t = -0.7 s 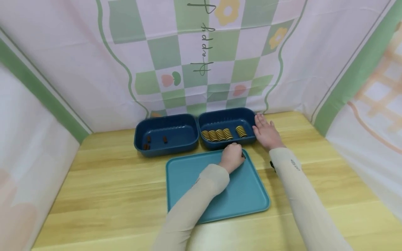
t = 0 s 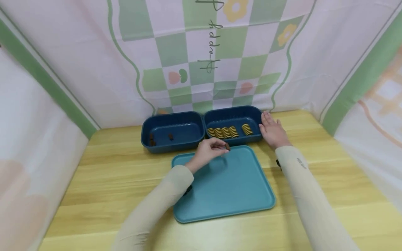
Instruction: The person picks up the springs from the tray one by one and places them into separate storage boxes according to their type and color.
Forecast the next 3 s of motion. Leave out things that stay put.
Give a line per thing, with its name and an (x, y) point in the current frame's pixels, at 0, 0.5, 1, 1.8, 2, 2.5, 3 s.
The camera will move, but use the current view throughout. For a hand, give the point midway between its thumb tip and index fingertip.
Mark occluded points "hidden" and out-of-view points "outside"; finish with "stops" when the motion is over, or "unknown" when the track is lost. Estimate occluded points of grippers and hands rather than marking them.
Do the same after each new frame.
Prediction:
small brown spring: (227, 147) (191, 126) (170, 117) (163, 117) (167, 123) (166, 133) (164, 135)
left hand: (235, 148) (201, 127) (178, 117) (172, 119) (175, 122) (175, 133) (173, 139)

